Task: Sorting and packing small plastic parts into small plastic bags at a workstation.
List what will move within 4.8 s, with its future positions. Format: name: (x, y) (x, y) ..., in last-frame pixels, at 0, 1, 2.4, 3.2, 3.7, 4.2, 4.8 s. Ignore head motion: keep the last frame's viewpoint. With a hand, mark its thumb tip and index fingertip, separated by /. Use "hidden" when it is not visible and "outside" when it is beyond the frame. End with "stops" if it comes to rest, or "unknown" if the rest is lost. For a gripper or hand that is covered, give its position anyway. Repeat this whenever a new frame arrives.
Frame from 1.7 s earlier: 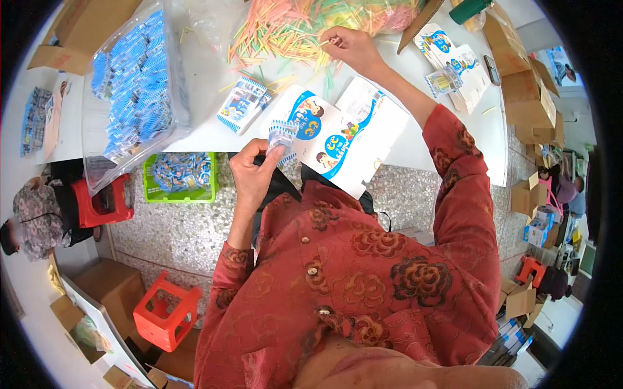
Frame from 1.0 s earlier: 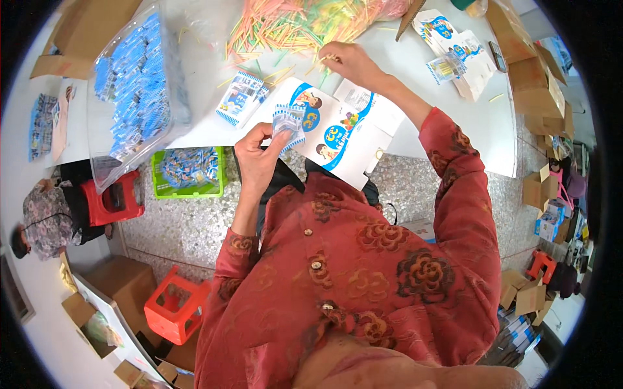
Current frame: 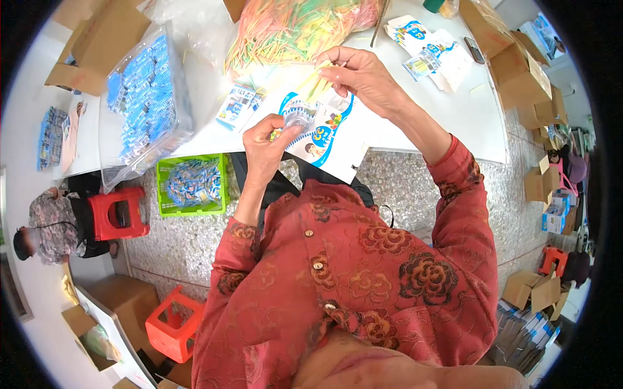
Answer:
small blue-and-white plastic bag: (298, 120) (299, 72) (279, 64) (308, 56) (351, 62) (421, 60) (400, 57)
bunch of thin yellow straws: (315, 85) (312, 65) (287, 84) (305, 87) (341, 83) hidden hidden
left hand: (296, 129)/(293, 128) (301, 95)/(300, 92) (273, 79)/(288, 77) (291, 83)/(291, 79) (294, 96)/(290, 85) (225, 107)/(212, 98) (232, 109)/(224, 105)
right hand: (319, 71)/(314, 70) (307, 72)/(301, 63) (311, 48)/(308, 46) (310, 81)/(303, 71) (344, 78)/(342, 72) (420, 69)/(433, 70) (362, 72)/(361, 59)

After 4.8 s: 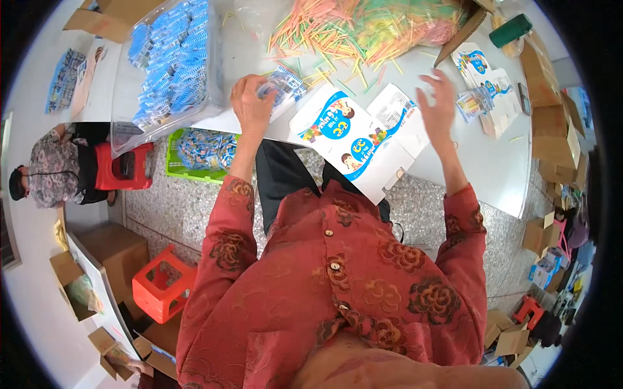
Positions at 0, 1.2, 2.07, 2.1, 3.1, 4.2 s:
small blue-and-white plastic bag: (280, 91) (287, 90) (312, 118) (313, 119) (310, 131) (347, 164)
left hand: (270, 89)/(263, 84) (283, 101)/(282, 94) (313, 127)/(306, 128) (314, 129)/(308, 129) (310, 136)/(303, 136) (340, 163)/(330, 166)
right hand: (419, 91)/(423, 78) (291, 95)/(296, 85) (322, 120)/(327, 107) (323, 119)/(327, 108) (340, 144)/(329, 133) (368, 152)/(370, 154)

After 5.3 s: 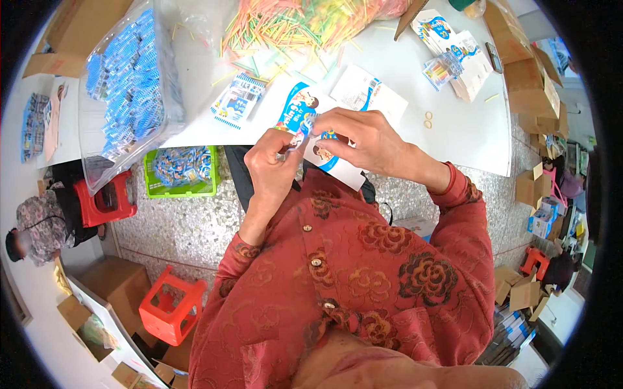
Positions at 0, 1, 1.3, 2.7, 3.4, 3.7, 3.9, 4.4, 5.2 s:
small blue-and-white plastic bag: (303, 132) (278, 124) (258, 133) (268, 138) (269, 139) (268, 139) (269, 139) (270, 140) (288, 113)
bunch of thin yellow and orange straws: hidden hidden hidden hidden hidden hidden (279, 45) (313, 38) (322, 73)
left hand: (296, 143)/(290, 143) (277, 138)/(271, 136) (260, 144)/(254, 146) (269, 150)/(262, 149) (271, 151)/(265, 150) (270, 151)/(265, 150) (270, 151)/(265, 150) (273, 150)/(270, 149) (290, 122)/(285, 122)
right hand: (323, 144)/(318, 131) (298, 89)/(291, 75) (284, 68)/(277, 49) (295, 32)/(286, 29) (292, 48)/(288, 47) (285, 58)/(281, 55) (289, 55)/(284, 54) (307, 41)/(310, 42) (321, 71)/(316, 69)

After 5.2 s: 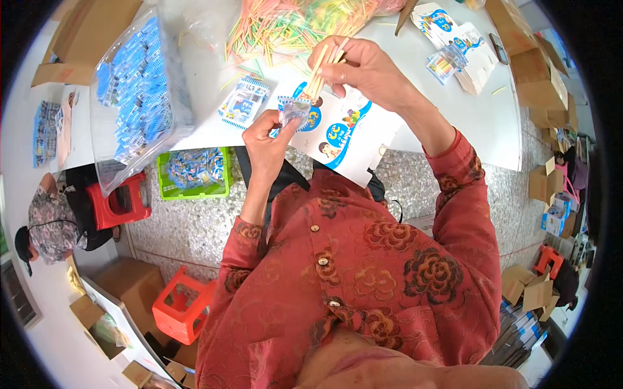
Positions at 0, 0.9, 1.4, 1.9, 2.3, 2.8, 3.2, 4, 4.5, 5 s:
small blue-and-white plastic bag: (293, 113) (307, 104) (305, 93) (304, 88) (264, 90) (262, 110) (259, 112) (275, 111) (291, 109) (295, 114)
bunch of thin yellow and orange straws: (320, 71) (319, 77) (306, 92) (309, 95) (272, 96) (268, 117) (266, 117) (281, 117) (295, 115) (300, 120)
bunch of thin green and pink straws: hidden hidden hidden hidden hidden hidden hidden (326, 46) (311, 66) (310, 72)
left hand: (295, 122)/(290, 121) (305, 112)/(301, 109) (307, 101)/(308, 94) (295, 96)/(307, 95) (260, 98)/(271, 93) (251, 114)/(263, 109) (249, 117)/(260, 111) (265, 116)/(275, 112) (279, 114)/(287, 114) (282, 120)/(291, 116)
right hand: (319, 69)/(314, 68) (307, 85)/(306, 80) (308, 68)/(296, 67) (310, 56)/(285, 54) (325, 52)/(313, 45) (330, 71)/(324, 67) (303, 42)/(314, 38) (322, 48)/(332, 49) (308, 64)/(307, 68) (304, 77)/(300, 75)

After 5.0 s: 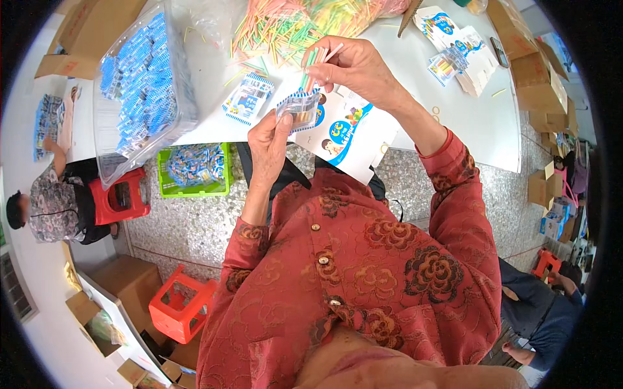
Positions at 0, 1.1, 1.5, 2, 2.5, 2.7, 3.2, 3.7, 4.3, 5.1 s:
small blue-and-white plastic bag: (299, 110) (302, 103) (307, 85) (310, 84) (313, 89) (310, 96) (316, 110) (322, 121) (319, 122) (311, 99)
bunch of thin yellow and orange straws: (304, 116) (306, 110) (310, 94) (313, 93) (313, 98) (312, 105) (317, 115) (322, 126) (321, 126) (310, 108)
bunch of thin green and pink straws: (315, 68) (308, 78) (309, 82) (311, 88) (313, 93) (311, 100) (317, 109) (322, 120) (320, 122) (310, 104)
left hand: (286, 115)/(295, 112) (289, 107)/(298, 110) (294, 89)/(305, 89) (297, 85)/(311, 85) (296, 89)/(311, 94) (291, 92)/(308, 96) (298, 104)/(315, 107) (302, 112)/(319, 114) (298, 108)/(318, 115) (310, 109)/(308, 104)
right hand: (310, 72)/(305, 70) (305, 85)/(300, 80) (308, 44)/(294, 55) (310, 44)/(287, 46) (324, 38)/(290, 36) (314, 57)/(287, 45) (340, 47)/(298, 33) (317, 71)/(290, 60) (303, 73)/(278, 62) (318, 105)/(311, 89)

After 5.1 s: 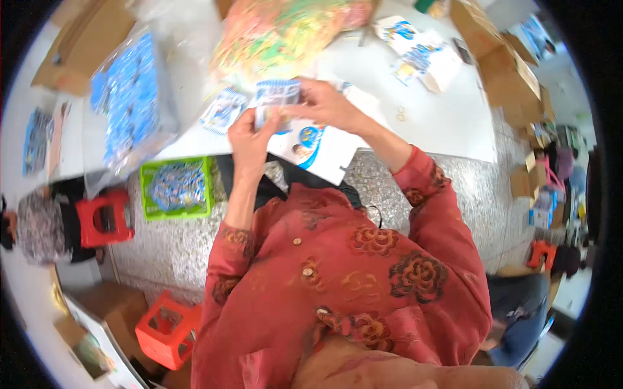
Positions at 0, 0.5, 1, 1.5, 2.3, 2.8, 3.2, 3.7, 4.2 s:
small blue-and-white plastic bag: (276, 104) (370, 76) (419, 65) (405, 67) stops
small blue-and-white plastic bag: (223, 110) (223, 110) (223, 110) (226, 110) (223, 107) (222, 109) (222, 108) (227, 100) (234, 97)
bunch of thin yellow and orange straws: (277, 115) (363, 85) hidden hidden hidden hidden hidden hidden hidden
bunch of thin green and pink straws: (277, 111) (364, 82) hidden hidden hidden hidden hidden hidden hidden
left hand: (277, 115)/(275, 112) (270, 111)/(268, 100) (219, 108)/(203, 100) (226, 114)/(211, 104) (234, 115)/(213, 111) (231, 114)/(212, 109) (225, 112)/(209, 103) (211, 107)/(211, 107) (237, 106)/(234, 104)
right hand: (284, 110)/(278, 98) (363, 78)/(361, 73) (415, 71)/(425, 66) (358, 73)/(356, 62) (237, 102)/(236, 89) (232, 102)/(236, 96) (236, 98)/(235, 91) (240, 93)/(233, 84) (245, 92)/(243, 88)

